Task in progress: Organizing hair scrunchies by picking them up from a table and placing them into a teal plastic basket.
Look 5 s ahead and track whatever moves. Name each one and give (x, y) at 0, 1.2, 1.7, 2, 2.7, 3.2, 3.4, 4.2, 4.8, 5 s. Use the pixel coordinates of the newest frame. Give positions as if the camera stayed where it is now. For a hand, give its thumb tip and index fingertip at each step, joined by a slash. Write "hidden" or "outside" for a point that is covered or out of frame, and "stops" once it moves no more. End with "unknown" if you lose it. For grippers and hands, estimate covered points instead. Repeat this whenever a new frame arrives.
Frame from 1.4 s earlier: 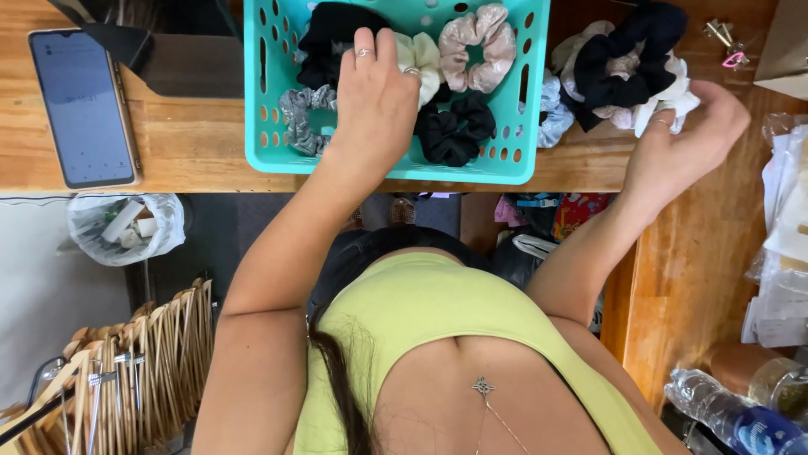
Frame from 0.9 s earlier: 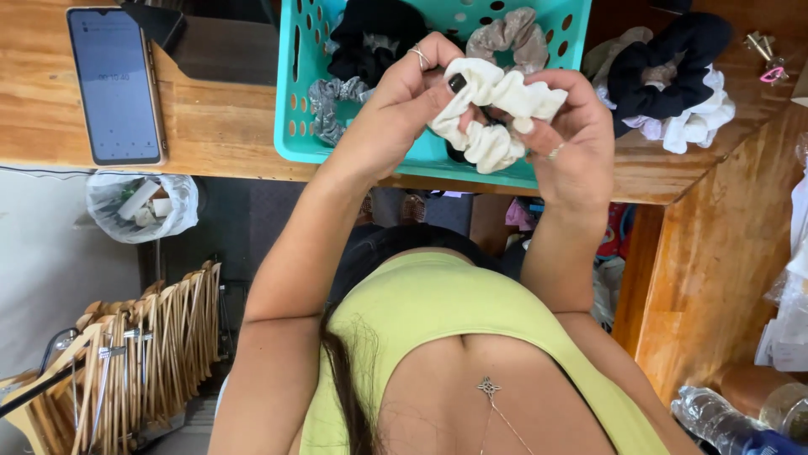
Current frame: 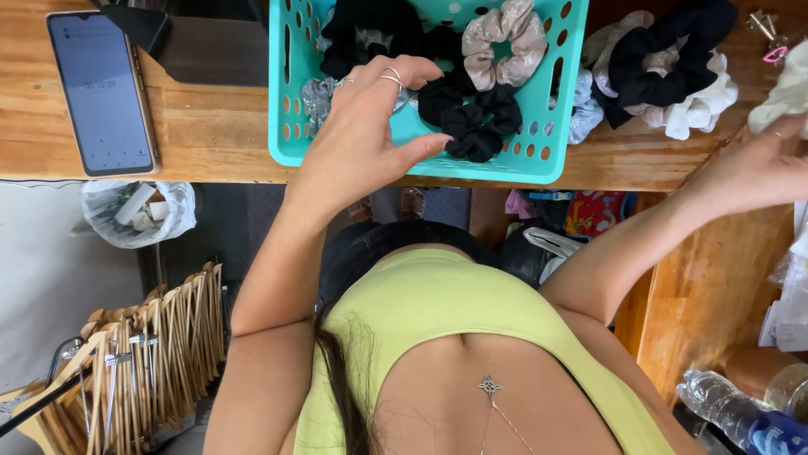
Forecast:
pink patterned scrunchie: (504, 44) (486, 52) (471, 117) (515, 108) (639, 141) (652, 137) (638, 149) stops
black satin scrunchie: (470, 118) (470, 118) (470, 118) (470, 118) (482, 119) (469, 109) (461, 64) (622, 122) hidden hidden
black scrunchie: (439, 51) (439, 51) (439, 51) (439, 51) (439, 51) hidden hidden hidden (451, 68) (462, 81)
left hand: (443, 140)/(438, 78) (432, 116)/(415, 54) (451, 109)/(461, 63) (409, 96)/(443, 46) (420, 117)/(433, 137) (452, 101)/(440, 99) (457, 54)/(439, 59) (482, 140)/(507, 56) (416, 94)/(435, 80) (435, 79)/(442, 69)

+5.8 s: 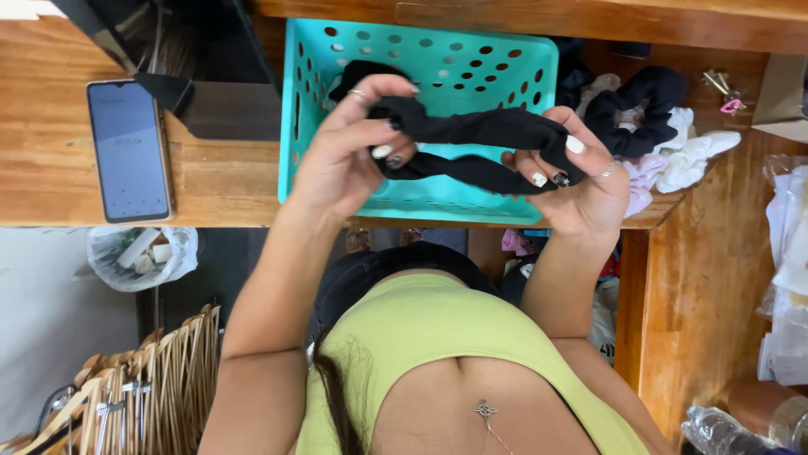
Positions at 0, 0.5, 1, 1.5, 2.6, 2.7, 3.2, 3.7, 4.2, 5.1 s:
black scrunchie: (473, 149) (617, 141) hidden hidden hidden hidden hidden hidden hidden hidden
large black scrunchie: (364, 76) (364, 76) (392, 93) (482, 149) (676, 153) (675, 144) (606, 109) stops
grey patterned scrunchie: (324, 152) (324, 152) (324, 152) (324, 152) (324, 152) (324, 152) (403, 140) (461, 153) (461, 135) (518, 118)
left hand: (406, 133)/(411, 97) (406, 161)/(411, 108) (381, 116)/(383, 109) (444, 129)/(448, 129) (340, 142)/(364, 136) (345, 136)/(359, 136) (371, 118)/(365, 108) (454, 139)/(444, 92) (414, 122)/(404, 83) (403, 144)/(404, 109)
right hand: (569, 148)/(547, 133) (639, 138)/(660, 133) (620, 110)/(638, 86) (488, 167)/(521, 91) (709, 149)/(743, 139) (698, 140)/(728, 126) (634, 105)/(645, 82) (476, 150)/(494, 114) (532, 167)/(519, 142) (549, 126)/(567, 104)

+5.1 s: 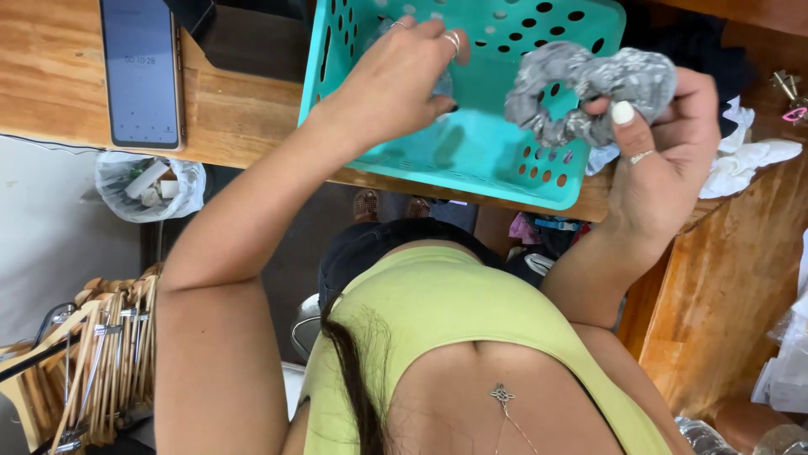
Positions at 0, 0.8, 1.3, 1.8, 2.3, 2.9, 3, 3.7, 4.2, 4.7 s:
large black scrunchie: (691, 95) (691, 95) (691, 95) (691, 95) (691, 95) (691, 95) (691, 95) (632, 148) (507, 133) (462, 101)
grey patterned scrunchie: (587, 91) outside (760, 118) stops
light blue floral scrunchie: (436, 76) (531, 63) (539, 130) (547, 119) outside (793, 165) (791, 166) (775, 170) stops
left hand: (446, 106)/(454, 66) (489, 112)/(509, 93) (532, 160)/(541, 127) (482, 116)/(484, 72) (497, 194)/(509, 176) (499, 169)/(498, 151) (494, 161)/(493, 142) (554, 181)/(573, 76) (456, 129)/(464, 111) (448, 83)/(461, 83)
right hand: (622, 105)/(645, 82) outside (633, 130)/(681, 72) (635, 149)/(649, 111) outside (792, 149)/(805, 142) (702, 132)/(743, 109) (691, 147)/(695, 129) (578, 145)/(588, 127) (665, 120)/(672, 59)

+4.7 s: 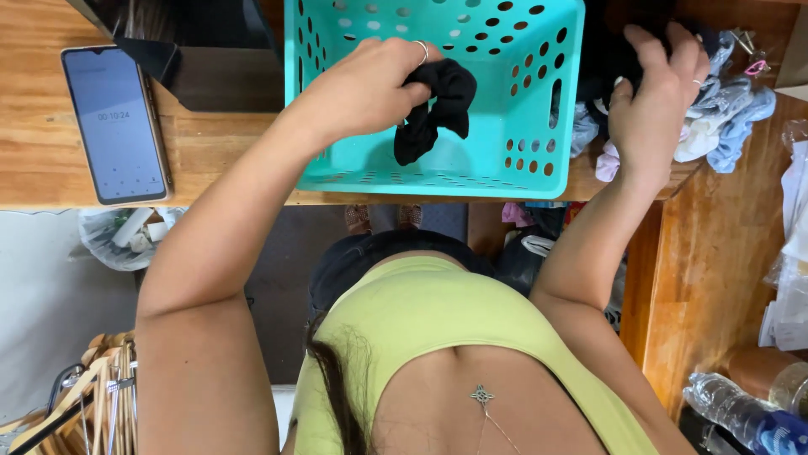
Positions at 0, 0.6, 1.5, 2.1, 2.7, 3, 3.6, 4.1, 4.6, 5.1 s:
black scrunchie: hidden (688, 70) (515, 92) (431, 74) (440, 60) stops
large black scrunchie: (436, 107) (361, 64) stops
black scrunchie: (667, 67) (667, 67) (667, 67) (654, 71) (532, 135) (505, 134) (389, 146) (375, 133) stops
pale pink scrunchie: hidden hidden hidden hidden (626, 55) (626, 55) (617, 67) (659, 76) (543, 114) (439, 137)
left hand: (418, 90)/(431, 88) (478, 133)/(465, 23) (468, 88)/(485, 70) (371, 76)/(404, 54) (470, 124)/(495, 78) (447, 121)/(453, 89) (375, 106)/(372, 66) (523, 121)/(512, 27) (481, 109)/(474, 44) (412, 129)/(432, 106)
right hand: (633, 91)/(631, 32) (698, 95)/(733, 92) (633, 73)/(645, 64) (634, 100)/(636, 85) (607, 106)/(610, 98) (567, 104)/(578, 93) (595, 104)/(619, 84) (684, 104)/(703, 84) (631, 124)/(636, 104) (580, 113)/(580, 107)

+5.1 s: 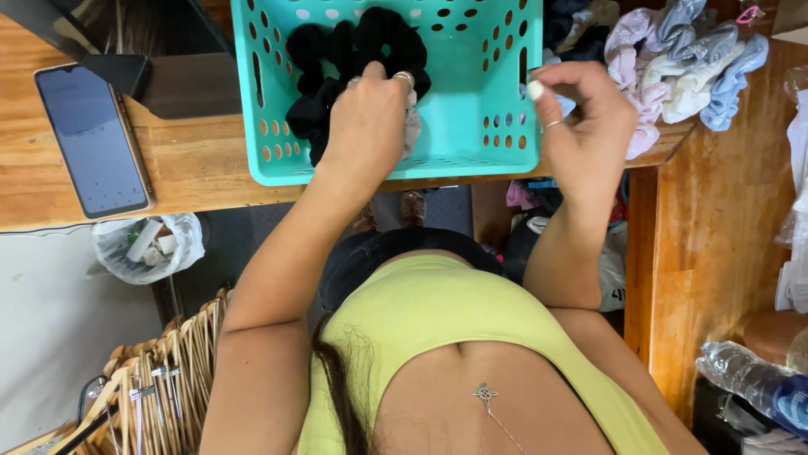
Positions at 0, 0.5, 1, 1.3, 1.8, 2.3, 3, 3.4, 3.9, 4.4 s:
pale pink scrunchie: (409, 124) (403, 105) (360, 100) stops
pink floral scrunchie: (631, 45) (629, 42) (573, 95) (493, 94) (450, 111) (467, 116) (467, 116) hidden hidden hidden
light blue floral scrunchie: (553, 94) (553, 94) (553, 94) (553, 94) (553, 94) (569, 78) (517, 91) (461, 94) stops
left hand: (380, 118)/(397, 92) (431, 125)/(411, 81) (482, 125)/(454, 18) (418, 109)/(389, 37) (423, 123)/(430, 82) (464, 121)/(462, 70) (430, 83)/(407, 89) (421, 111)/(416, 89) (435, 116)/(420, 66) (442, 124)/(428, 82)
right hand: (540, 83)/(540, 76) (624, 69)/(631, 59) (622, 107)/(645, 71) (601, 97)/(605, 62) (591, 90)/(586, 73) (585, 107)/(585, 90) (580, 124)/(588, 87) (487, 123)/(503, 97) (700, 74)/(706, 63) (567, 91)/(594, 75)

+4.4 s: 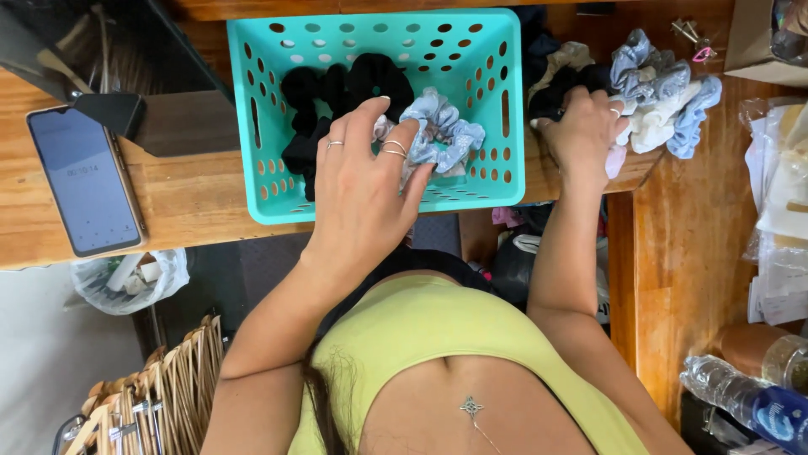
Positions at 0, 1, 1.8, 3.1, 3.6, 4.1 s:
black satin scrunchie: (562, 91) (459, 149) (417, 80) stops
beige scrunchie: (564, 61) (564, 61) (554, 79) (493, 154) (438, 148) (417, 144)
left hand: (425, 159)/(411, 121) (394, 123)/(375, 103) (438, 172)/(433, 156) (480, 188)/(452, 77) (430, 132)/(410, 75) (368, 139)/(394, 133)
right hand: (542, 120)/(566, 105) (561, 146)/(562, 126) (556, 99)/(582, 60) (542, 147)/(573, 121) (468, 153)/(489, 110) (460, 114)/(468, 79)

